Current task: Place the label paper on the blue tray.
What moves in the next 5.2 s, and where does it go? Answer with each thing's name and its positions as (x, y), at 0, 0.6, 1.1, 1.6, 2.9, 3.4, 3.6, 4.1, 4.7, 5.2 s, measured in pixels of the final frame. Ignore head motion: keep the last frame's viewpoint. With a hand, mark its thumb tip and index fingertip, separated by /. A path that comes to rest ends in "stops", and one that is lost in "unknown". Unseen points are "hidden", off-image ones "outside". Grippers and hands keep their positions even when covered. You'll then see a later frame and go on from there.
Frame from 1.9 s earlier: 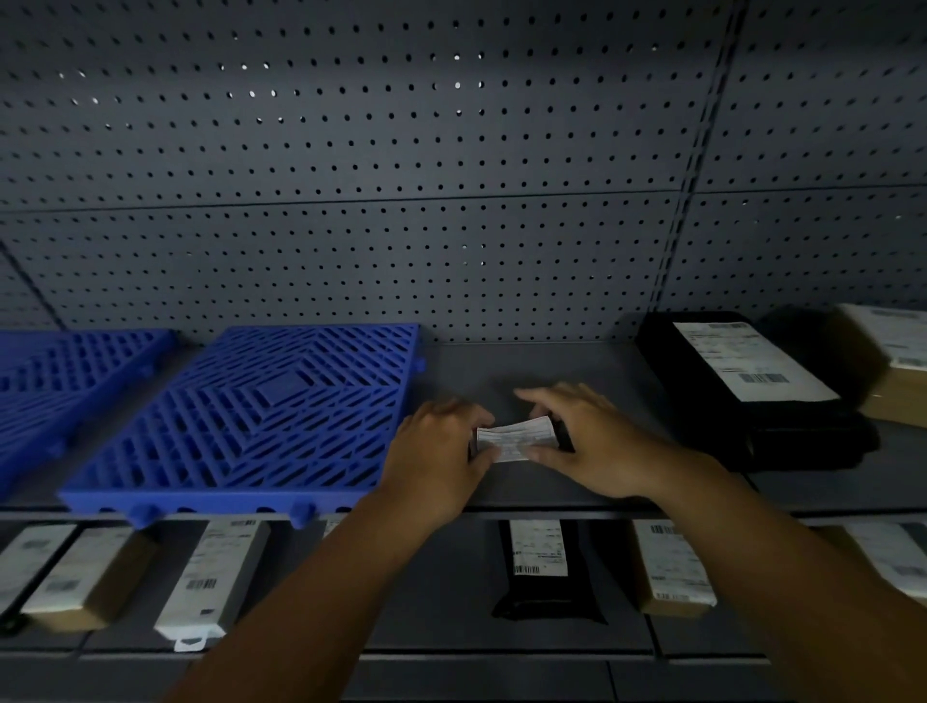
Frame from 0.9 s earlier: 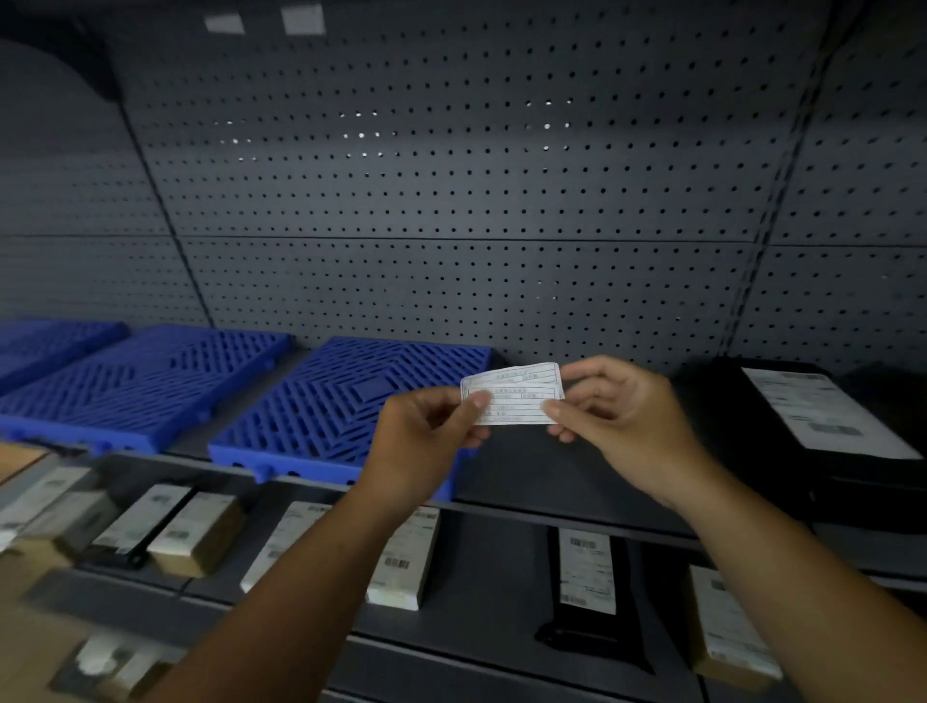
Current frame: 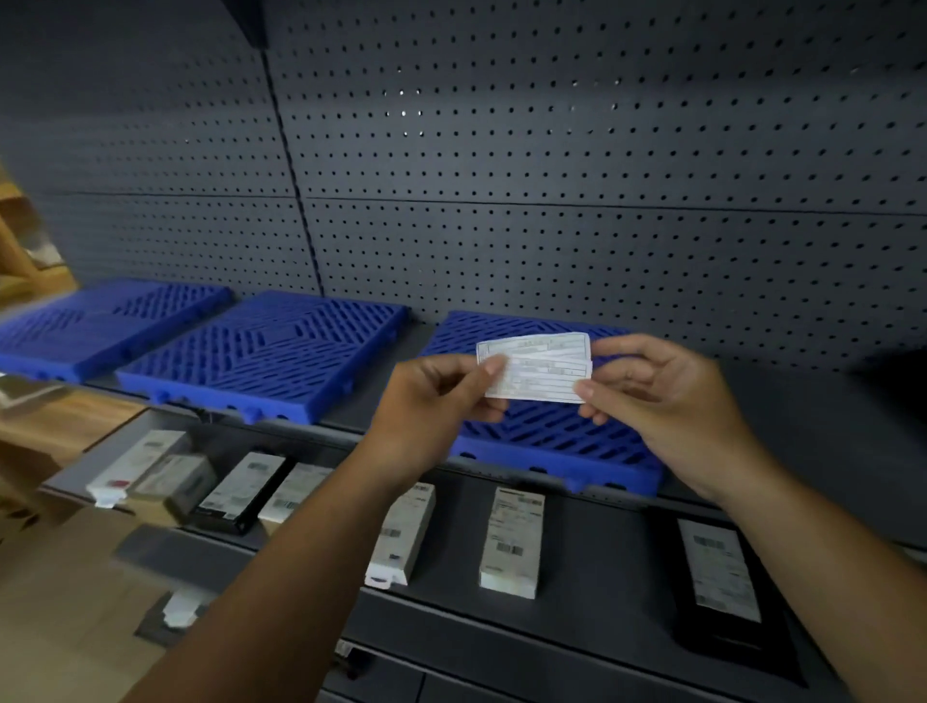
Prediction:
white label paper: (535, 368) (498, 419) (504, 426) (494, 423) stops
white label paper: hidden (424, 348) (433, 349) (409, 339) (114, 313) (213, 367) stops
white label paper: (535, 368) (423, 348) (433, 348) (407, 336) (115, 296) (145, 298) (149, 296) (141, 295) outside (5, 333)
left hand: (488, 361)/(499, 386) (393, 352)/(407, 370) (401, 350)/(417, 367) (381, 344)/(397, 356) (99, 313)/(121, 317) (131, 305)/(146, 311) (128, 301)/(154, 312) (123, 302)/(143, 311) outside outside/(0, 340)
right hand: (574, 388)/(578, 354) (530, 419)/(532, 416) (538, 431)/(554, 440) (444, 337)/(449, 329) (145, 313)/(144, 312) (252, 370)/(242, 366) (252, 376)/(248, 372) (172, 302)/(179, 301) (12, 302)/(6, 305) (32, 337)/(25, 341)

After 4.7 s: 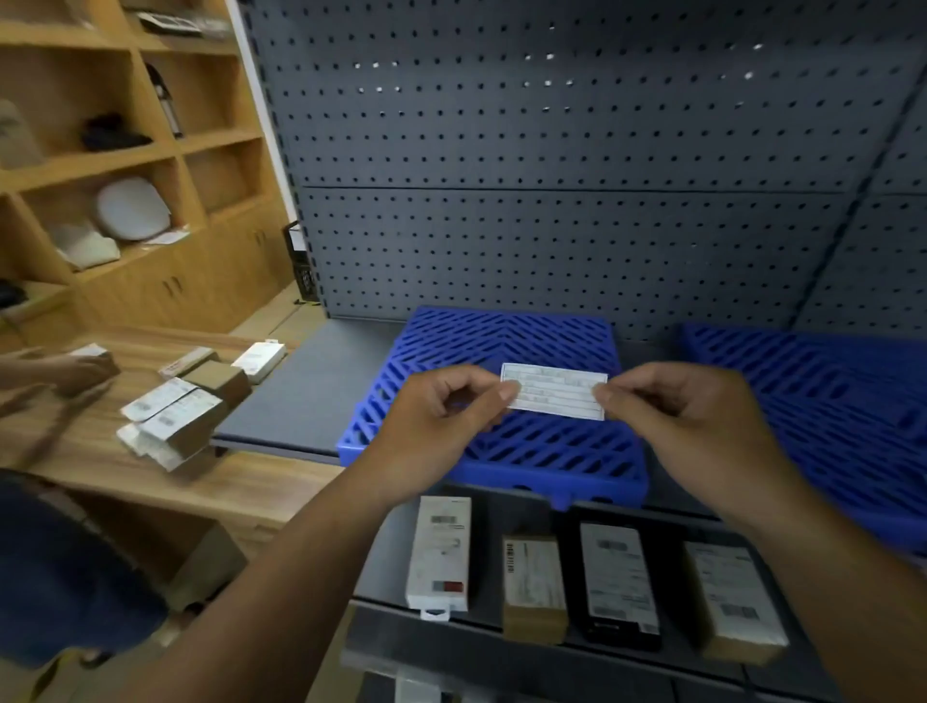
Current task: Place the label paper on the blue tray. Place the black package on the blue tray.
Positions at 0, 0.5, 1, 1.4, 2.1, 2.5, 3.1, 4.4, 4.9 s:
white label paper: (553, 391) (494, 430) (497, 444) (521, 445) stops
left hand: (509, 390)/(513, 403) (459, 430)/(451, 435) (466, 430)/(457, 428) (566, 438)/(563, 409) outside unknown
right hand: (603, 393)/(599, 399) (526, 433)/(528, 441) (525, 436)/(538, 441) (584, 452)/(600, 413) outside unknown

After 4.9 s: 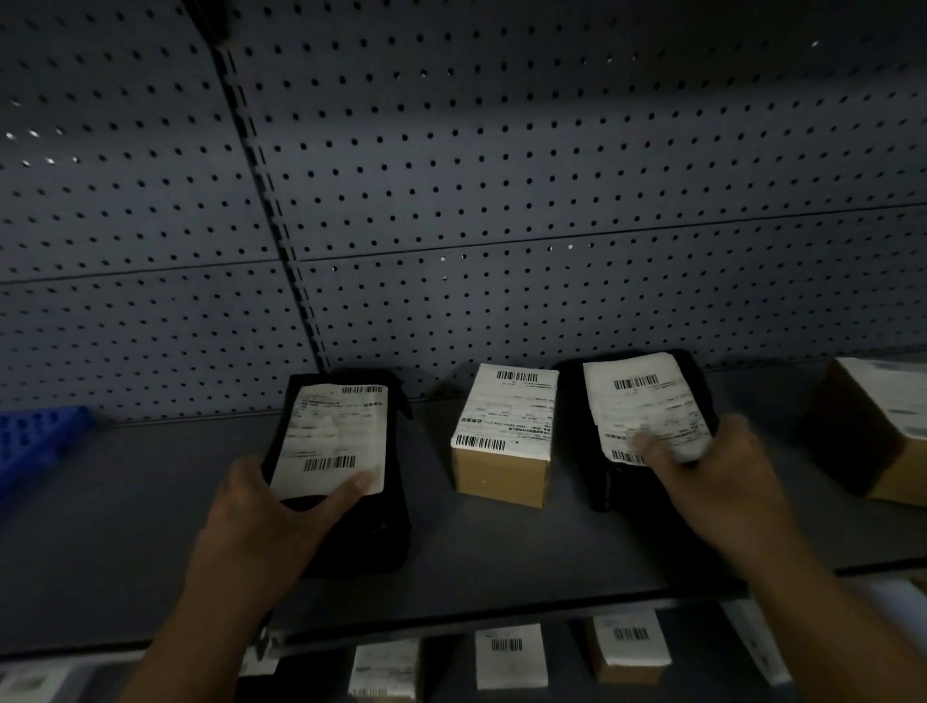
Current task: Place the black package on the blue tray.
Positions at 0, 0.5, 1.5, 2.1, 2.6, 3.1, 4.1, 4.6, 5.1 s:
black package with shipping label: (339, 464) (351, 456) hidden hidden outside (21, 427) (136, 445) (159, 444) (154, 438)
black package with shipping label: (643, 428) (628, 421) hidden hidden outside outside outside outside outside
left hand: (371, 485)/(281, 468) (359, 489)/(294, 442) unknown
right hand: (633, 437)/(694, 439) (613, 440)/(666, 407) unknown

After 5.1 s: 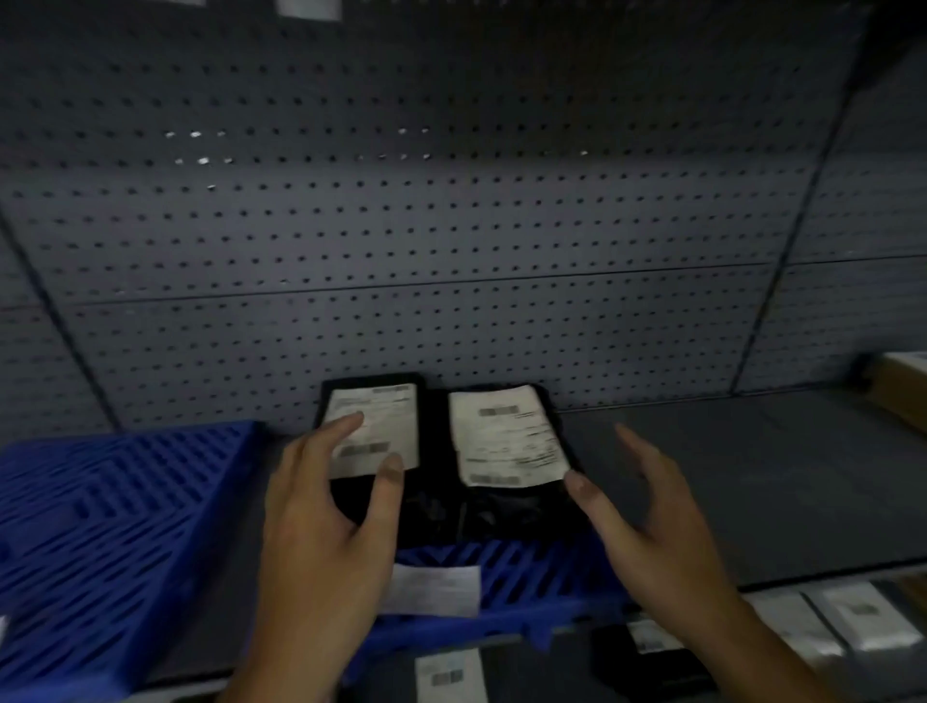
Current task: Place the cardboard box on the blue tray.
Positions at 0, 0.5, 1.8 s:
left hand: (395, 454)/(367, 414) outside outside
right hand: (577, 476)/(614, 415) outside outside

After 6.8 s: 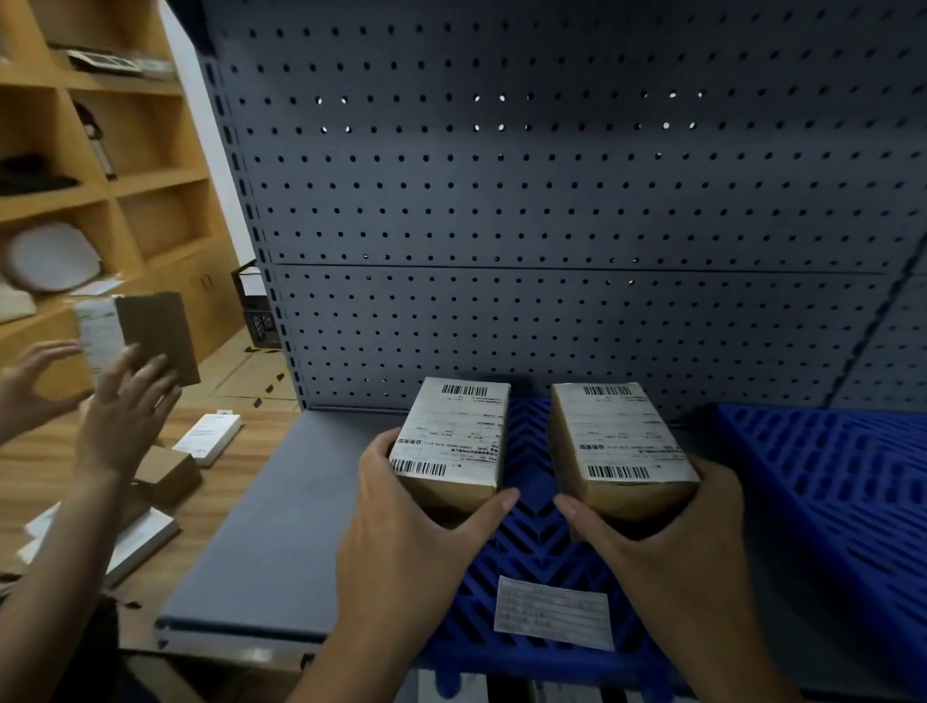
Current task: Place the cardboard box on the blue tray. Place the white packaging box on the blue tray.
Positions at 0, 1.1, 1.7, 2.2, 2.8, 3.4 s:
cardboard box with white label: (452, 442) (454, 458) (484, 541) stops
cardboard box with white label: (620, 449) (623, 462) (644, 512) stops
left hand: (524, 505)/(410, 426) (498, 500)/(364, 416) (419, 615)/(353, 525) outside outside outside
right hand: (560, 505)/(669, 446) (612, 520)/(723, 445) (797, 630)/(839, 550) outside outside outside

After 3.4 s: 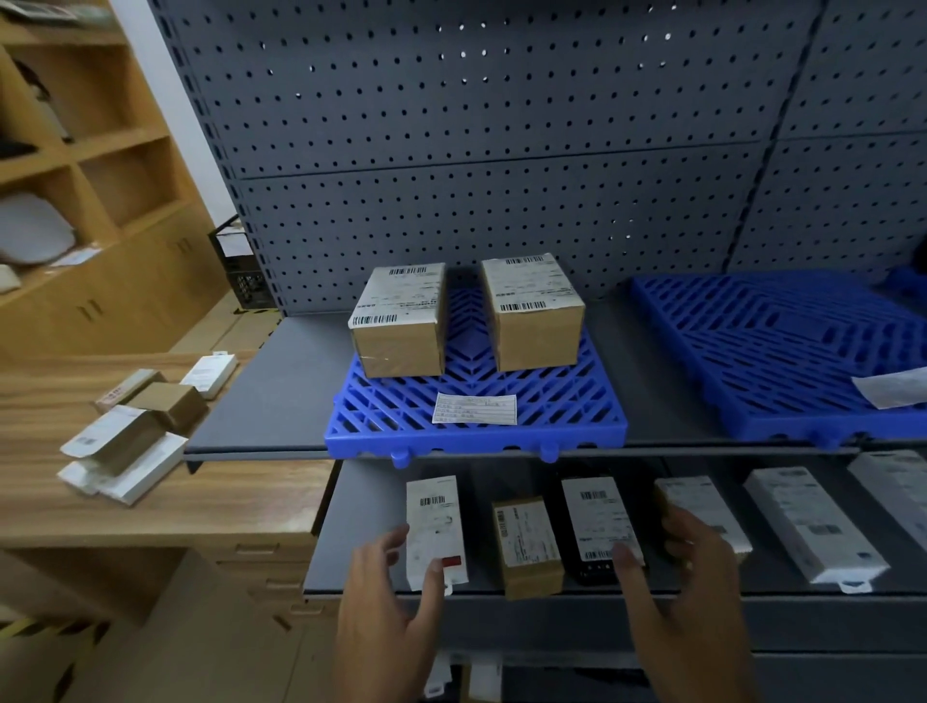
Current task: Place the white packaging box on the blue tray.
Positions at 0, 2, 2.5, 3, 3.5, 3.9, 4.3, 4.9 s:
small brown cardboard box: (527, 545) hidden hidden (555, 232) (531, 242) (531, 240) (523, 236) (523, 236)
white packaging box with red mark: (435, 530) hidden hidden (298, 300) (336, 272) (330, 275) (644, 230) (804, 277)

